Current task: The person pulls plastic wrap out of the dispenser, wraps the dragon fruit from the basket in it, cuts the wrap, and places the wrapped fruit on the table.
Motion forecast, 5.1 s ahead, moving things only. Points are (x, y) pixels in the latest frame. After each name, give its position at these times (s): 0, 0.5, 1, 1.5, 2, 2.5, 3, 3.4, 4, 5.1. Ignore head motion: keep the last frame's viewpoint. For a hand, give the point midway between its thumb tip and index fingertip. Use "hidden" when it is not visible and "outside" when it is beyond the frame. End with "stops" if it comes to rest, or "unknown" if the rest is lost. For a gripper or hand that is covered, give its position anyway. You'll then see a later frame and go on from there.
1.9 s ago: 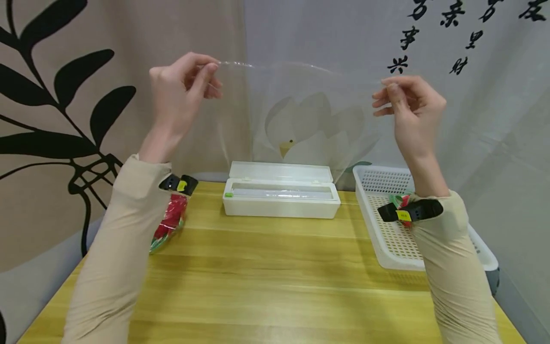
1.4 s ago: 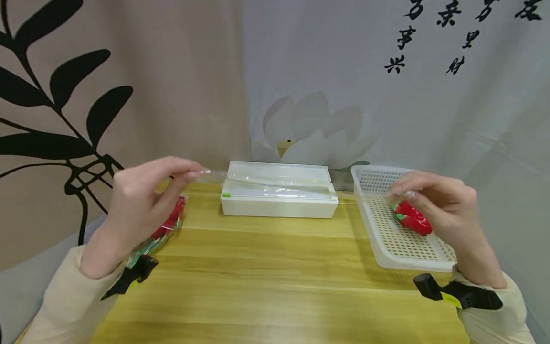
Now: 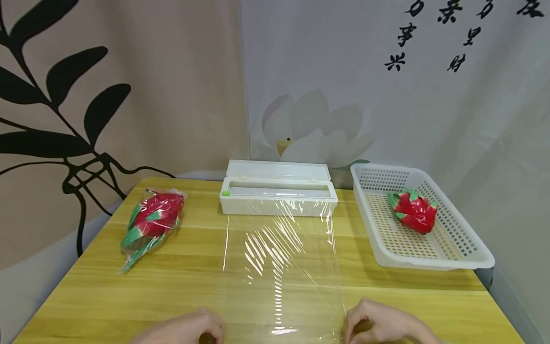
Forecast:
red and green dragon fruit: (414, 211) (414, 211) (414, 211) (414, 211) (414, 211) (415, 208) (411, 210) (410, 208) (410, 190) (336, 194)
right hand: outside outside outside (375, 329) (398, 185) (406, 195) (406, 202) (403, 199) (405, 181) (334, 195)

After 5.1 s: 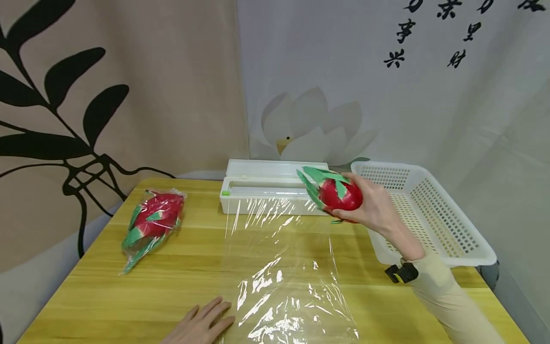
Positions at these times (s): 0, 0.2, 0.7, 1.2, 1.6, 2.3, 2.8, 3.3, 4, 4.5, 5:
clear plastic wrap sheet: (281, 269) (281, 269) (281, 269) (281, 269) (281, 269) (281, 273) (281, 273) (281, 271) (280, 256) (280, 251) (280, 250)
red and green dragon fruit: (334, 193) (313, 209) (280, 251) (277, 269) (277, 267) (280, 267) stops
left hand: (230, 333) (230, 334) (230, 334) (230, 334) (231, 334) outside outside (224, 336) (230, 281) (250, 248) (259, 248)
right hand: (333, 194) (312, 209) (281, 251) (278, 268) (277, 266) (328, 334) outside (332, 326) (325, 266) (308, 250) (302, 253)

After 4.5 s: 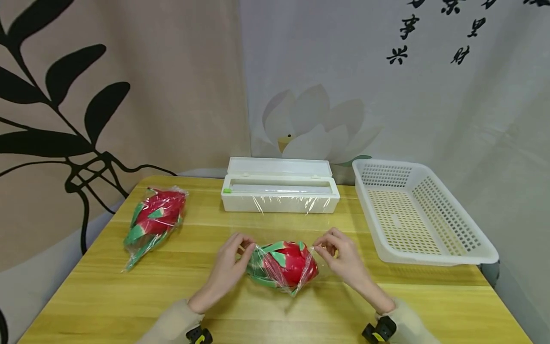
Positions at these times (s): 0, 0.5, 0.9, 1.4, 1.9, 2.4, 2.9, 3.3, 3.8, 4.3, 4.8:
clear plastic wrap sheet: (281, 248) (281, 247) (282, 247) (282, 244) (282, 239) (281, 236) (281, 233) (281, 229) (281, 226) stops
red and green dragon fruit: (283, 265) (284, 265) (285, 264) (286, 256) (284, 247) (281, 243) (281, 239) (280, 233) (281, 229) stops
left hand: (251, 245) (260, 245) (268, 263) (271, 258) (271, 243) (267, 231) (264, 226) (262, 221) (263, 229) (263, 225) (259, 226)
right hand: (309, 248) (303, 251) (300, 266) (298, 259) (295, 248) (293, 242) (291, 232) (287, 222) (285, 218) (284, 217) (291, 209)

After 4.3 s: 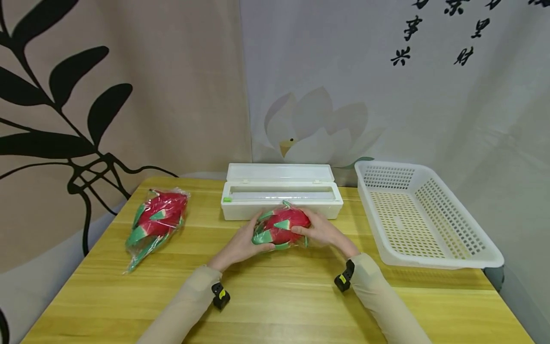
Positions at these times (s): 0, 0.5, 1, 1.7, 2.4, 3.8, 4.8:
green sliding cutter: (228, 200) (228, 200) (228, 200) (226, 200) hidden hidden (284, 198)
left hand: (264, 227) (261, 228) (231, 197) stops
right hand: (286, 218) (293, 211) (274, 195) (226, 202) (223, 205) (228, 202) (276, 198)

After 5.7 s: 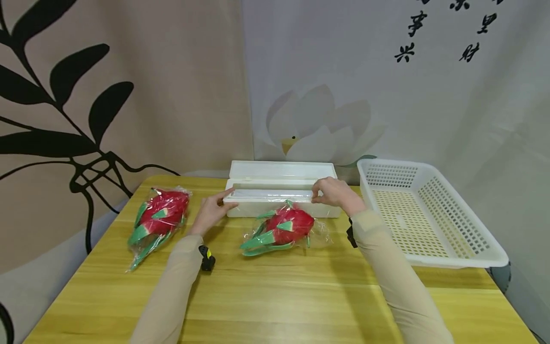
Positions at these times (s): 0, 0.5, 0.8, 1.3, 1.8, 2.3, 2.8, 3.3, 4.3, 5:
green sliding cutter: (316, 197) (334, 197) (337, 197) stops
left hand: (232, 195) (232, 194) (232, 195) (233, 199) (236, 207) (252, 227) (254, 231) stops
right hand: (308, 201) (326, 201) (329, 202) (324, 203) (320, 210) (308, 222) (307, 223) (307, 223) (305, 218) (305, 218)

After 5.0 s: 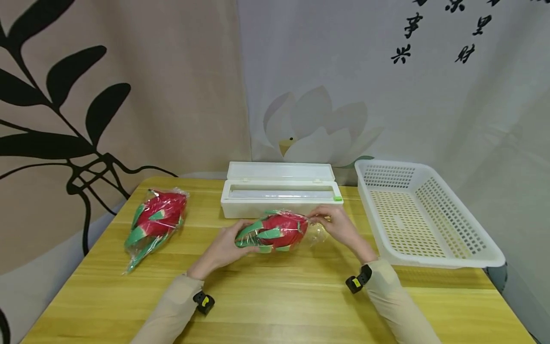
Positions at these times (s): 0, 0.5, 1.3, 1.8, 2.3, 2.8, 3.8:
right hand: (303, 219) (302, 212) (299, 217) (304, 215) (295, 216) (292, 222) unknown

